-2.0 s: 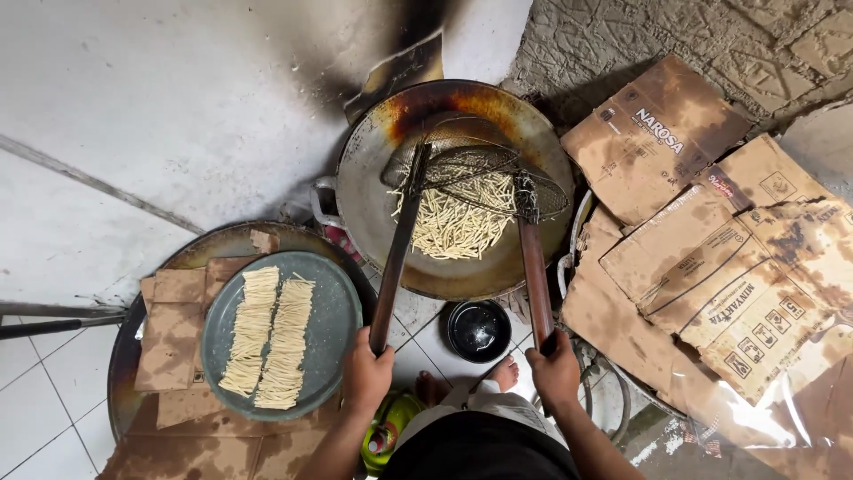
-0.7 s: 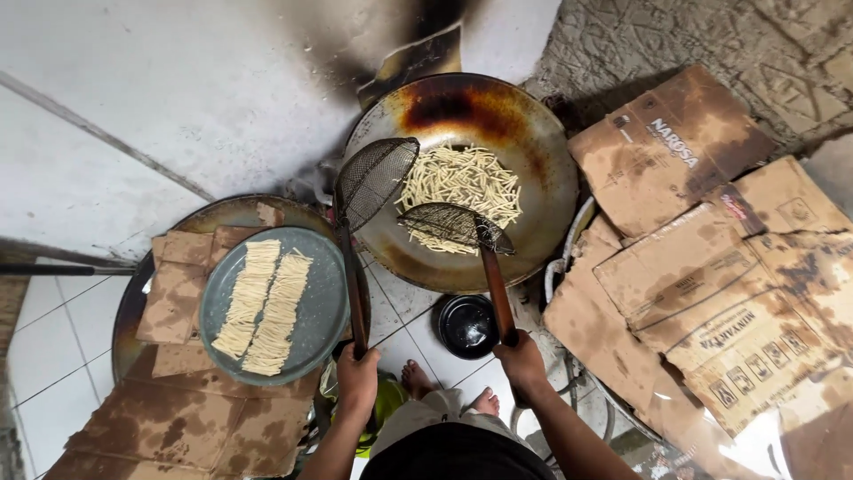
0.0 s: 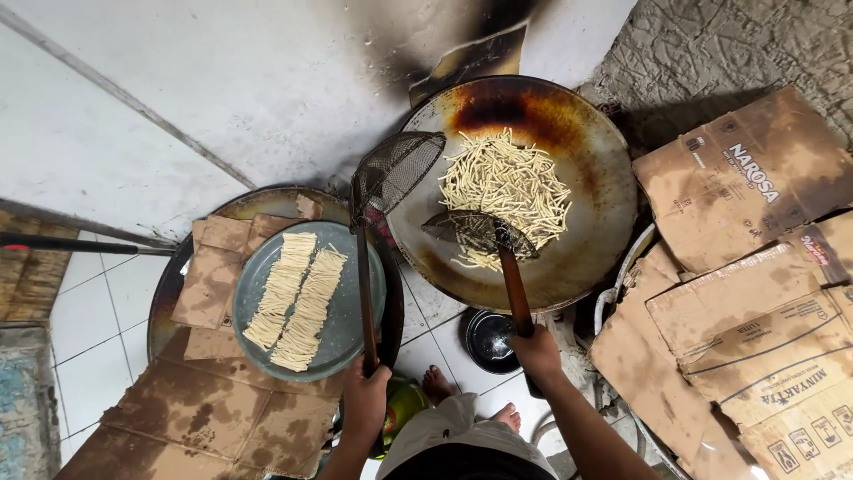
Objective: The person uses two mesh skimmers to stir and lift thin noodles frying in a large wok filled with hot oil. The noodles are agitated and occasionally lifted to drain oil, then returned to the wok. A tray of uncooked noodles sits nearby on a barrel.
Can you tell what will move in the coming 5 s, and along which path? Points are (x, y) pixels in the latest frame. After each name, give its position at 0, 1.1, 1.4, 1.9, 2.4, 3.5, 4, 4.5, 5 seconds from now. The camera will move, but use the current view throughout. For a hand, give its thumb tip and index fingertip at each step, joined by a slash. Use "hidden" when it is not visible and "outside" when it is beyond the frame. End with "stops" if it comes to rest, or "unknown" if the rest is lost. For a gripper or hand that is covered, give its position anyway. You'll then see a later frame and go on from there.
wire mesh skimmer with thin dark handle: (363, 213) (436, 190) (441, 226) (413, 261) stops
wire mesh skimmer with wide reddish wooden handle: (504, 247) (586, 244) (594, 282) (589, 307) (566, 299) (581, 305) (597, 304) stops
left hand: (384, 370)/(385, 367) (399, 347)/(396, 336) (402, 368)/(393, 352) (405, 395)/(402, 396) (404, 382)/(404, 385) (402, 391)/(401, 389) (398, 395)/(397, 395) (400, 390)/(399, 389) (400, 389)/(399, 387)
right hand: (511, 341)/(519, 337) (572, 395)/(586, 375) (586, 431)/(602, 407) (585, 459)/(588, 431) (567, 440)/(568, 418) (566, 434)/(565, 431) (583, 414)/(579, 423) (586, 413)/(578, 419) (580, 412)/(573, 419)

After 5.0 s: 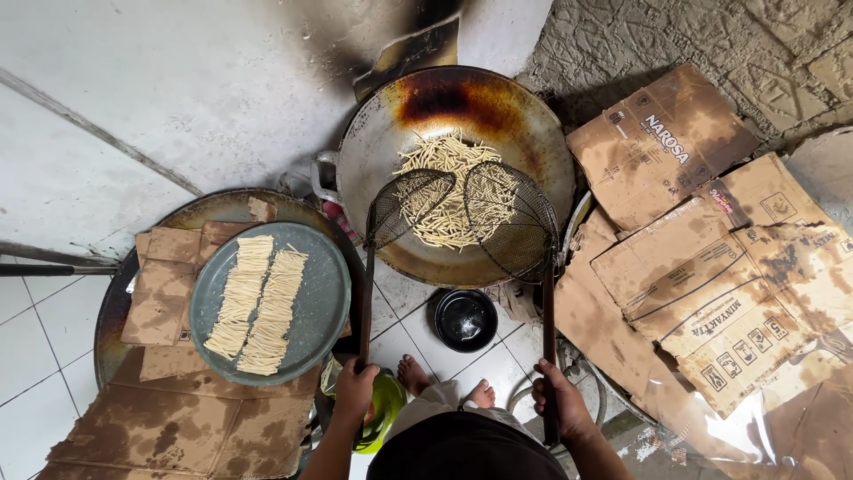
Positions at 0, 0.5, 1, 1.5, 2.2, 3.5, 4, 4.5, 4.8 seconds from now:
wire mesh skimmer with thin dark handle: (373, 240) (364, 241) (363, 240) (362, 241) (356, 244) (356, 243) (353, 241) (362, 240) (364, 241)
wire mesh skimmer with wide reddish wooden handle: (546, 260) (541, 262) (543, 263) (540, 262) (536, 263) (542, 259) (538, 256) (553, 254) (562, 251)
left hand: (374, 367)/(373, 366) (369, 368)/(370, 368) (368, 367)/(370, 368) (367, 367)/(367, 371) (359, 369)/(362, 370) (358, 368)/(357, 373) (363, 369)/(364, 370) (379, 361)/(376, 367) (376, 367)/(374, 369)
right hand: (542, 361)/(536, 370) (532, 364)/(531, 372) (530, 366)/(532, 376) (528, 366)/(529, 376) (521, 363)/(522, 373) (523, 356)/(520, 366) (525, 353)/(524, 363) (540, 345)/(538, 356) (546, 339)/(544, 351)

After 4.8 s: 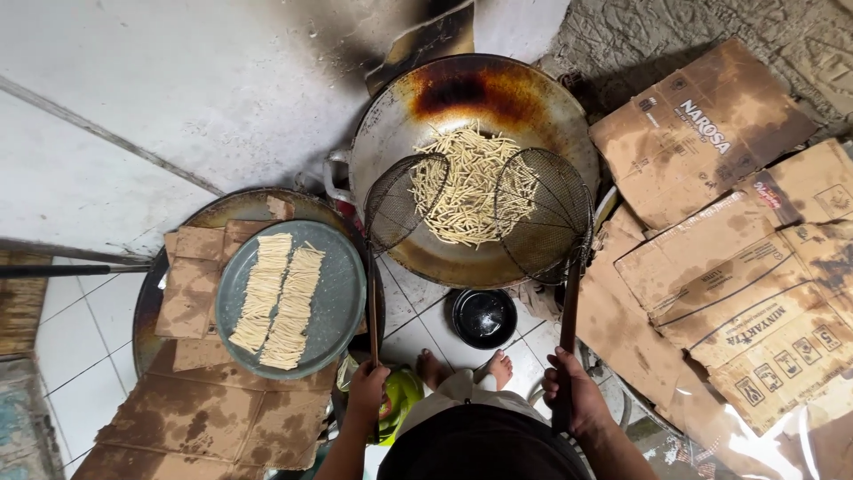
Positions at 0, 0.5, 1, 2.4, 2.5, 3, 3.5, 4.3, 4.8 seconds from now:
wire mesh skimmer with wide reddish wooden handle: (576, 255) (574, 252) (573, 253) (573, 251) (574, 252) (574, 250) (574, 253) (564, 255) (542, 250)
right hand: (557, 348)/(554, 360) (553, 345)/(556, 356) (552, 341)/(552, 354) (555, 345)/(555, 352) (556, 345)/(554, 351) (556, 346)/(555, 352) (554, 348)/(553, 353) (542, 355)/(546, 356) (536, 342)/(540, 344)

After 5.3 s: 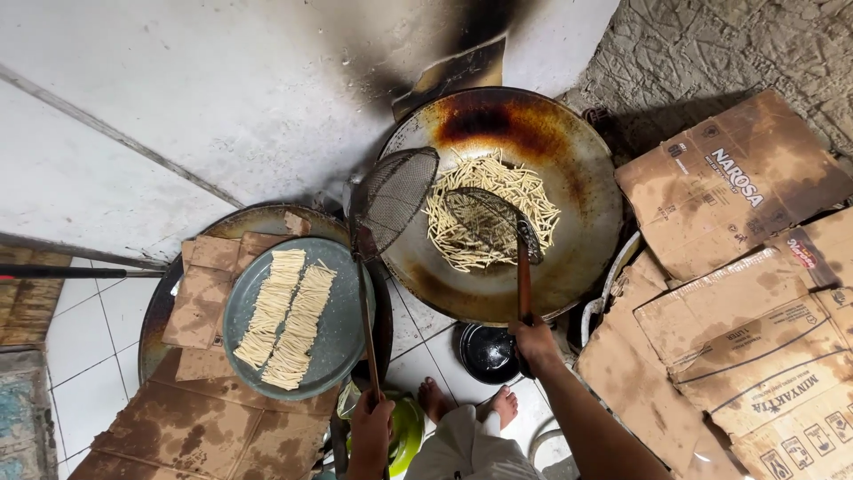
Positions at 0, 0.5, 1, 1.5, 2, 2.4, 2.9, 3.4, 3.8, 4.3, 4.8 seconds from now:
wire mesh skimmer with thin dark handle: (361, 253) (362, 235) (368, 227) (372, 207) (359, 196) (364, 196) (361, 200) (362, 204) (362, 213) stops
wire mesh skimmer with wide reddish wooden handle: (521, 245) (522, 233) (532, 251) (484, 225) (506, 163) (473, 160) (509, 197) (516, 191) (512, 240) (512, 240) (502, 241)
left hand: (391, 403)/(382, 407) (406, 386)/(406, 383) (412, 378)/(412, 373) (402, 354)/(402, 350) (390, 343)/(388, 342) (387, 345)/(383, 345) (382, 344)/(378, 343) (383, 344)/(379, 344) (381, 361)/(378, 359) (386, 361)/(386, 361) (389, 369)/(388, 369)
right hand: (511, 330)/(518, 323) (530, 342)/(536, 325) (549, 369)/(555, 347) (515, 334)/(527, 314) (517, 266)/(528, 249) (498, 255)/(506, 242) (520, 297)/(535, 284) (522, 304)/(535, 291) (528, 353)/(540, 335) (528, 361)/(533, 347) (507, 332)/(515, 323)

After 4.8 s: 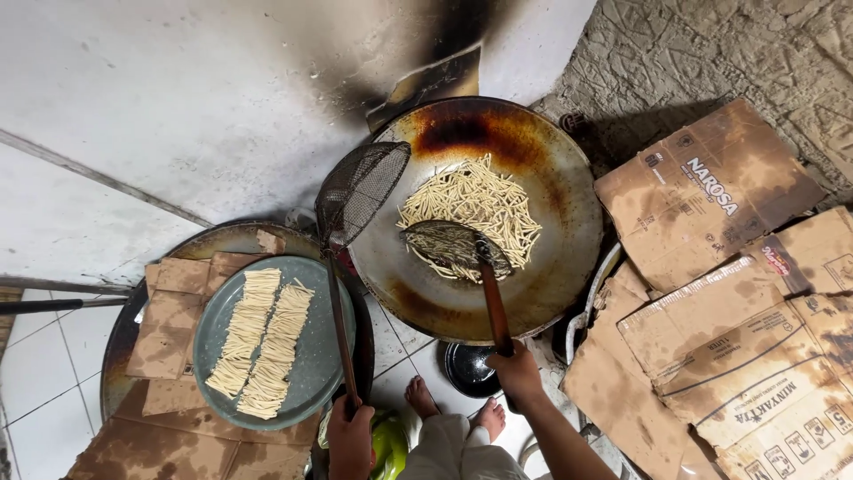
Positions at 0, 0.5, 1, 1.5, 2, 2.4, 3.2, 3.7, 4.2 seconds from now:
wire mesh skimmer with thin dark handle: (329, 241) (327, 241) (336, 250) (340, 253) (359, 212) (381, 189) (404, 286) (382, 306) (370, 313)
wire mesh skimmer with wide reddish wooden handle: (482, 264) (516, 170) (509, 204) (527, 214) (556, 210) (574, 240) (560, 315) (559, 342) (542, 344)
loose batch of thin fried noodles: (469, 217) (465, 225) (468, 238) (467, 234) stops
left hand: (367, 408)/(366, 408) (367, 414)/(362, 413) (366, 425)/(364, 422) (370, 427)/(366, 420) (396, 393)/(381, 378) (412, 387)/(411, 388) (415, 430)/(412, 421) (395, 459)/(396, 448) (374, 461)/(374, 458)
right hand: (490, 360)/(499, 348) (508, 265)/(521, 257) (520, 294)/(532, 289) (534, 325)/(547, 310) (571, 370)/(585, 334) (591, 429)/(603, 413) (602, 473)/(605, 460) outside/(574, 475) outside/(544, 468)

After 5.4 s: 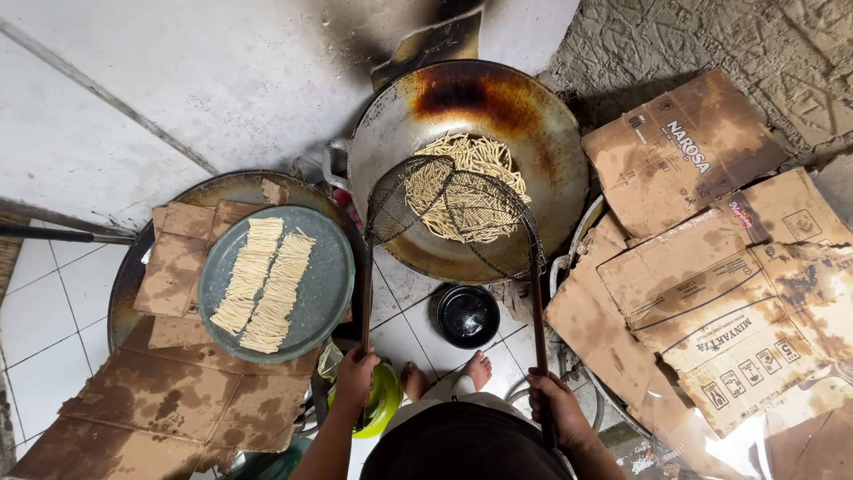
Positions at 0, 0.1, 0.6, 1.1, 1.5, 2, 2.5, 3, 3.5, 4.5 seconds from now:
right hand: (530, 379)/(528, 375) (531, 378)/(530, 374) (539, 372)/(538, 371) (536, 364)/(539, 368) (542, 357)/(536, 362) (530, 355)/(539, 369) (536, 356)/(541, 362) (535, 356)/(538, 360) stops

